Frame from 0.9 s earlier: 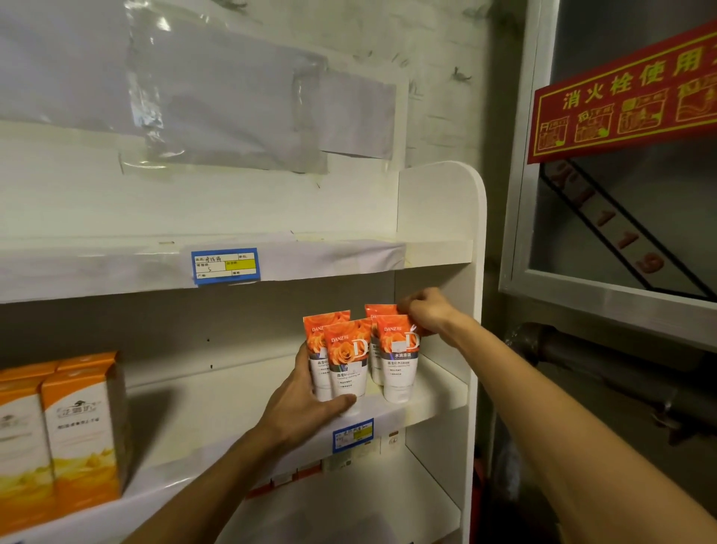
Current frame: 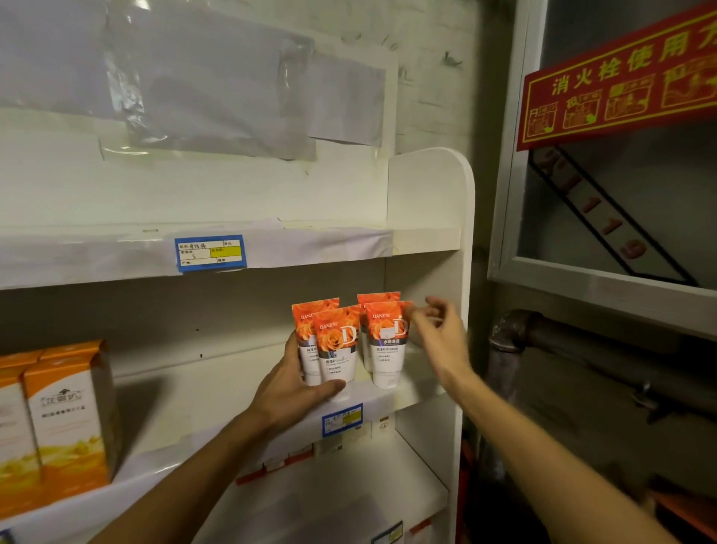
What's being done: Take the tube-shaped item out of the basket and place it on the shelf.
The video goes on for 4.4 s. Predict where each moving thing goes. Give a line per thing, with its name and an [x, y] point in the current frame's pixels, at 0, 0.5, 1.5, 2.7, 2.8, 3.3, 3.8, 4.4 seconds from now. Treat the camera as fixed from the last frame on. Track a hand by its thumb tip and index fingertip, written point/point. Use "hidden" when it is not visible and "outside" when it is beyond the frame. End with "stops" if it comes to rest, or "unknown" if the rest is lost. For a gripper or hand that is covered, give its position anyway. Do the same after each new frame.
orange and white tube: [388, 343] [393, 341] [390, 332] [425, 333] [426, 335] [425, 334] [425, 334] [410, 336]
orange and white tube: [366, 330] [368, 332] [365, 328] [403, 330] [397, 332] stops
left hand: [345, 383]/[318, 332] [344, 383]/[318, 335] [345, 383]/[321, 335] [344, 383]/[321, 340] [343, 383]/[321, 340] [335, 362]/[316, 330] [345, 369]/[318, 332] [343, 370]/[321, 334]
right hand: [408, 308]/[425, 300] [372, 374]/[394, 347] [365, 346]/[413, 326] [400, 360]/[427, 344] [404, 362]/[439, 342] [333, 395]/[349, 363] [367, 378]/[393, 347] [390, 363]/[417, 347]

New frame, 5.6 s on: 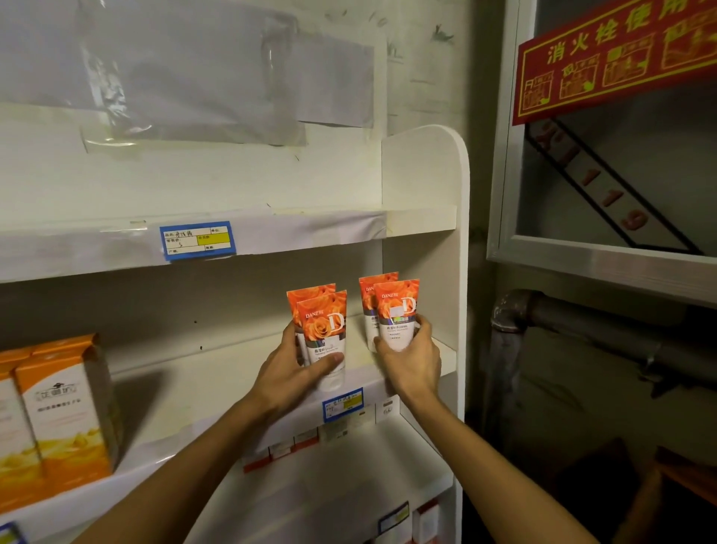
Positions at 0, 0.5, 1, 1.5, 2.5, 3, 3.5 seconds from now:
left hand: [340, 353]/[319, 321] [311, 319]/[309, 309] [316, 360]/[314, 334] [310, 354]/[312, 332] [314, 355]/[316, 333] [300, 361]/[292, 328] [299, 364]/[282, 330]
right hand: [375, 335]/[411, 317] [362, 362]/[393, 336] [312, 383]/[341, 351] [314, 382]/[345, 352] [313, 382]/[345, 353] [315, 381]/[342, 353] [309, 382]/[345, 350]

